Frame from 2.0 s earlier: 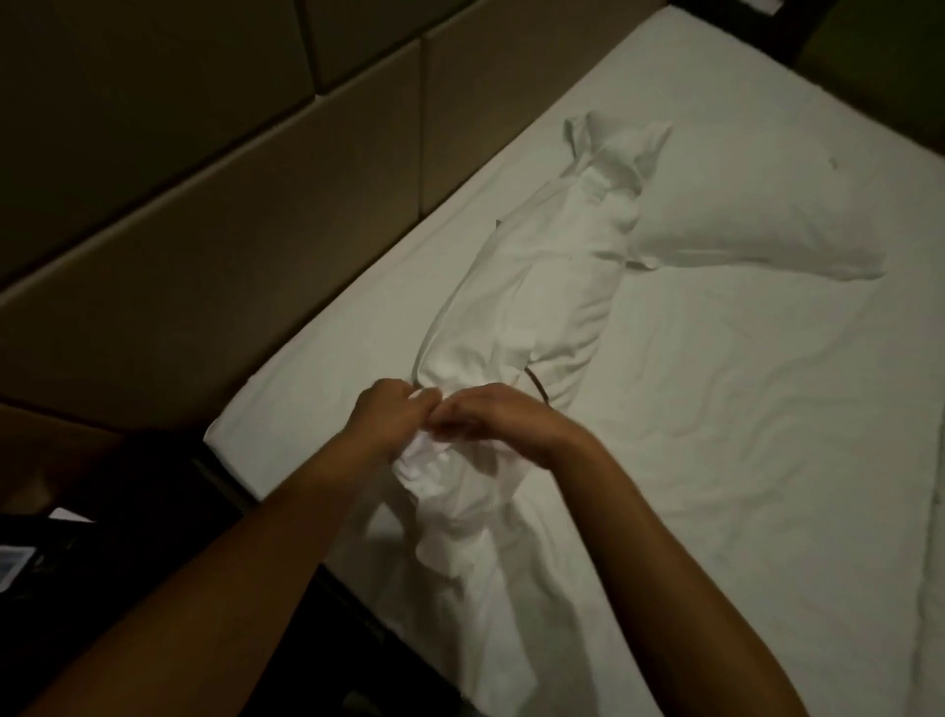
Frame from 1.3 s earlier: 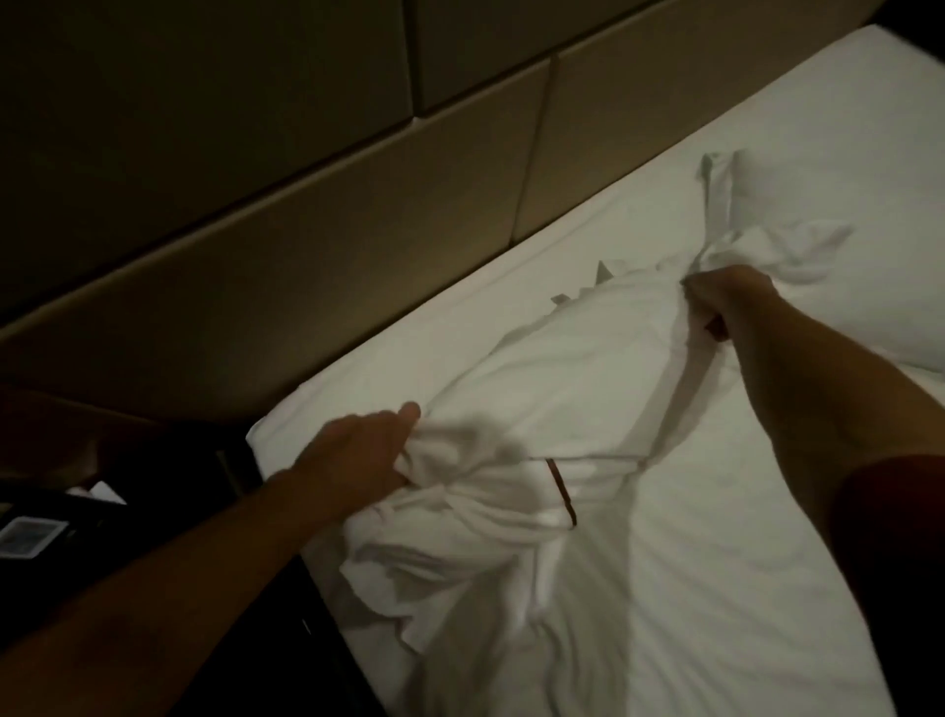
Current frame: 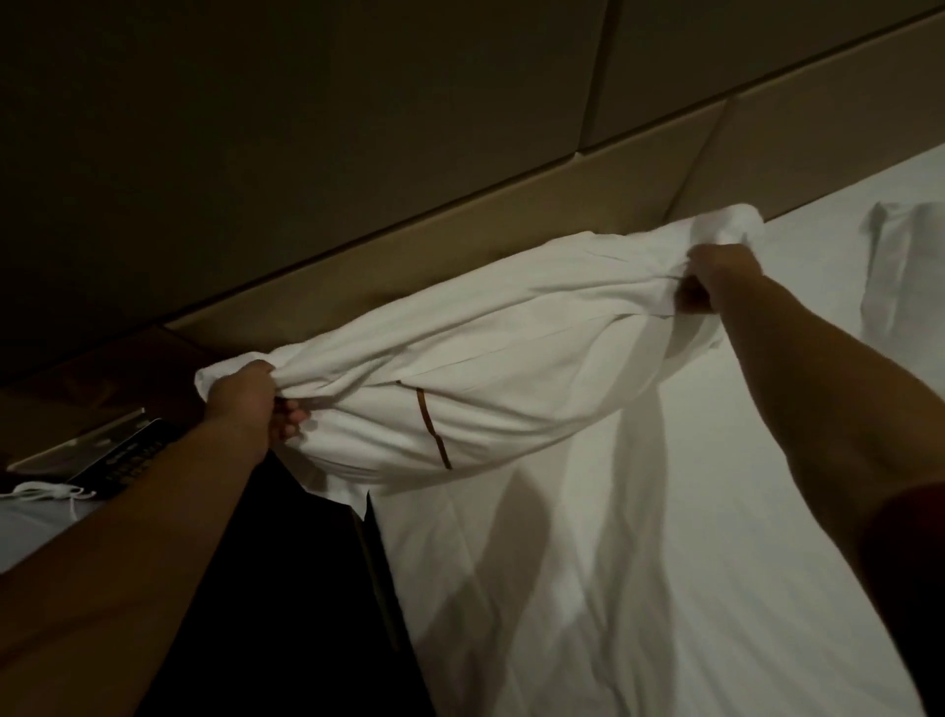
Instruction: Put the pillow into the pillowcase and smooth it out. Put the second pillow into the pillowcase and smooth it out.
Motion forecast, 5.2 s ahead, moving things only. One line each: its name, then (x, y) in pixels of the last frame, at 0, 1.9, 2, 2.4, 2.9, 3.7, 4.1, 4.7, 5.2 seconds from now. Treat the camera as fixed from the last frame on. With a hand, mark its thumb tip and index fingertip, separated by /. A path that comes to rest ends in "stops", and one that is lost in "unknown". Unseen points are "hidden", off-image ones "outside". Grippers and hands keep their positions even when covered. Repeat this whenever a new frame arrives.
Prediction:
white pillow with brown stripe: (487, 362) (478, 350) (468, 352) (583, 269) stops
right hand: (687, 242)/(702, 269) (710, 179)/(689, 189) (724, 241)/(703, 243) outside unknown

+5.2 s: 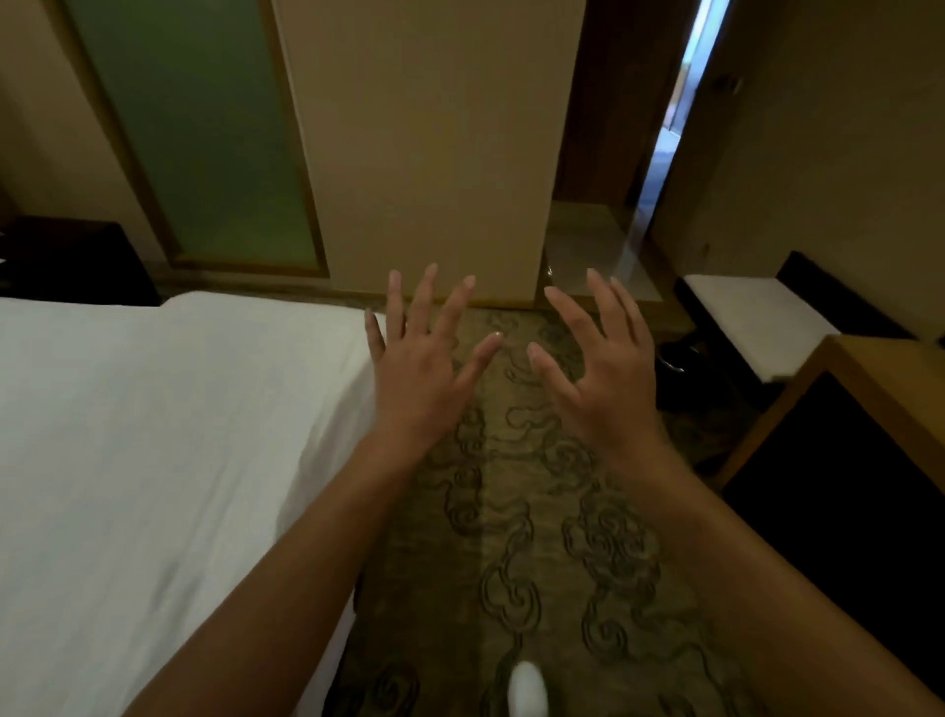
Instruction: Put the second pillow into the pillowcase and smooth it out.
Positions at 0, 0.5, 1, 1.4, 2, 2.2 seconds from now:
left hand: (492, 330)/(464, 272) (474, 153)/(452, 126) (410, 108)/(391, 90) (348, 103)/(329, 94) (196, 95)/(173, 89) (134, 109)/(108, 105)
right hand: (536, 336)/(554, 280) (484, 154)/(492, 129) (420, 109)/(425, 91) (349, 98)/(345, 83) (204, 91)/(191, 80) (146, 104)/(129, 94)

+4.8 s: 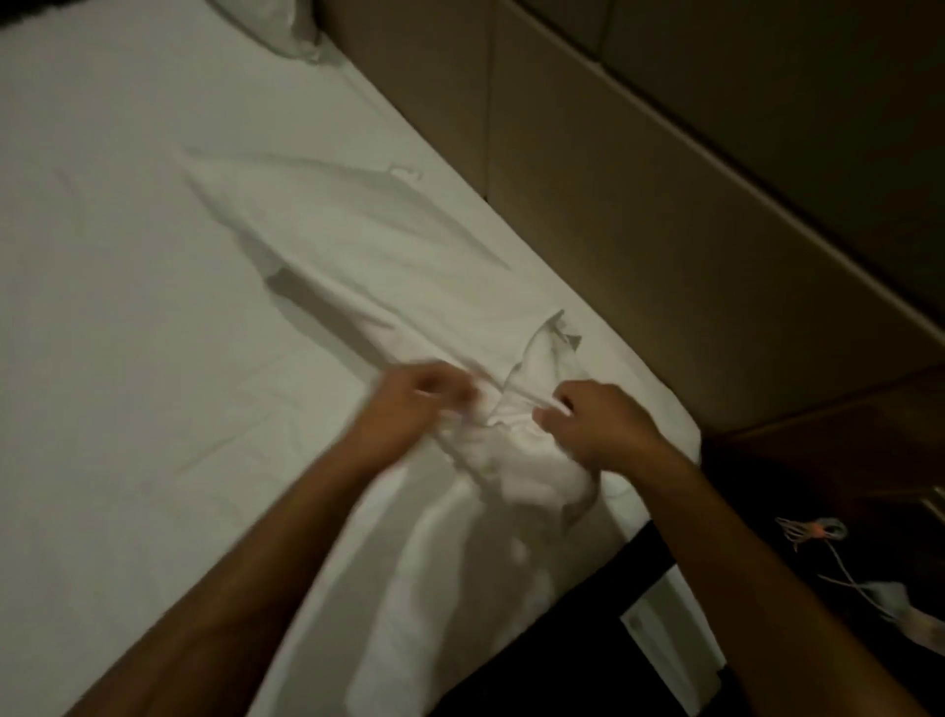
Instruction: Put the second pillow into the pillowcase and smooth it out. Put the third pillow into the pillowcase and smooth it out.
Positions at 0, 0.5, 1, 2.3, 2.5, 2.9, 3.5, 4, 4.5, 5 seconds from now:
white pillow with brown stripe: (406, 303) (480, 275) (620, 300) (552, 247) (544, 240) (499, 205) (521, 200) (527, 212) (523, 228) (523, 228)
left hand: (478, 387)/(476, 396) (484, 240)/(462, 252) (671, 237)/(634, 253) unknown
right hand: (535, 408)/(555, 418) (665, 364)/(693, 330) (849, 413)/(846, 404) unknown

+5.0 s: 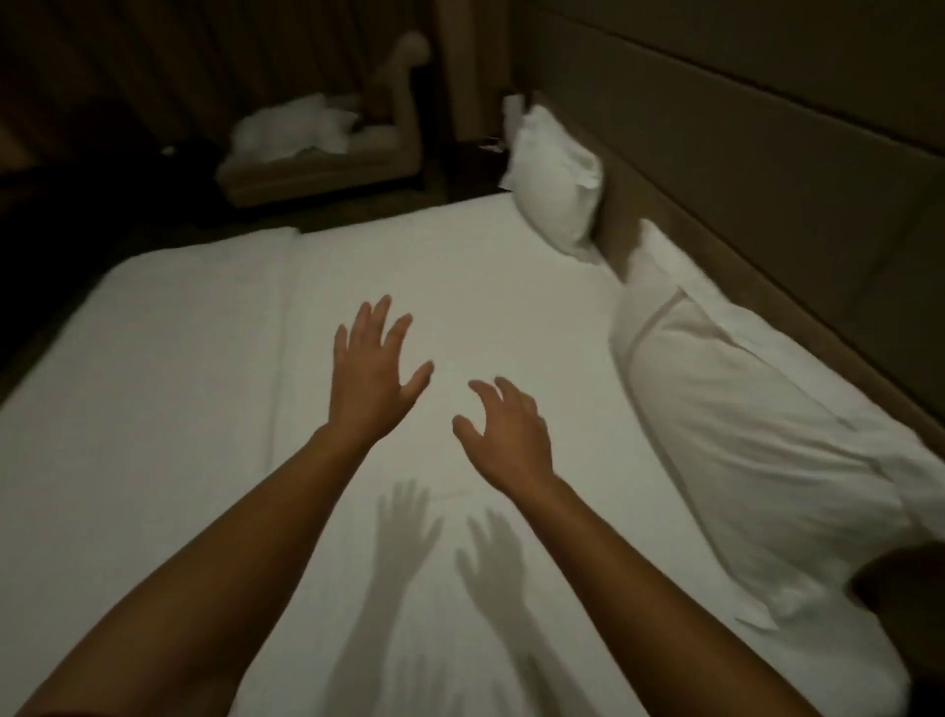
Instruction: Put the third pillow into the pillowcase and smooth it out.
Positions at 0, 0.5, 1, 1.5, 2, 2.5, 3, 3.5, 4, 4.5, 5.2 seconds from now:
left hand: (431, 363)/(405, 320) outside outside outside outside outside outside outside (30, 116)/(41, 99) (158, 73)/(168, 58) (311, 48)/(323, 35)
right hand: (459, 416)/(475, 382) outside outside outside outside outside outside outside (42, 121)/(54, 107) (162, 78)/(172, 67) (308, 62)/(316, 58)

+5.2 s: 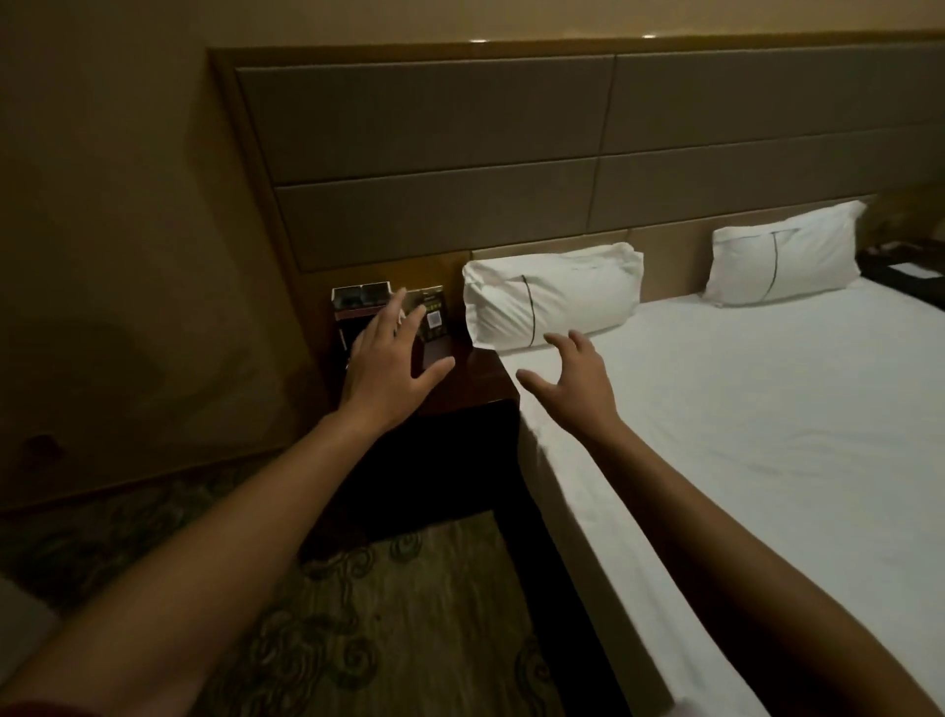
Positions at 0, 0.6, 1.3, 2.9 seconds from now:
left hand: (447, 362)/(420, 310) (487, 211)/(482, 195) (528, 266)/(509, 275) (534, 281)/(516, 286)
right hand: (515, 377)/(544, 341) (521, 237)/(544, 231) (598, 241)/(602, 254) (635, 237)/(633, 249)

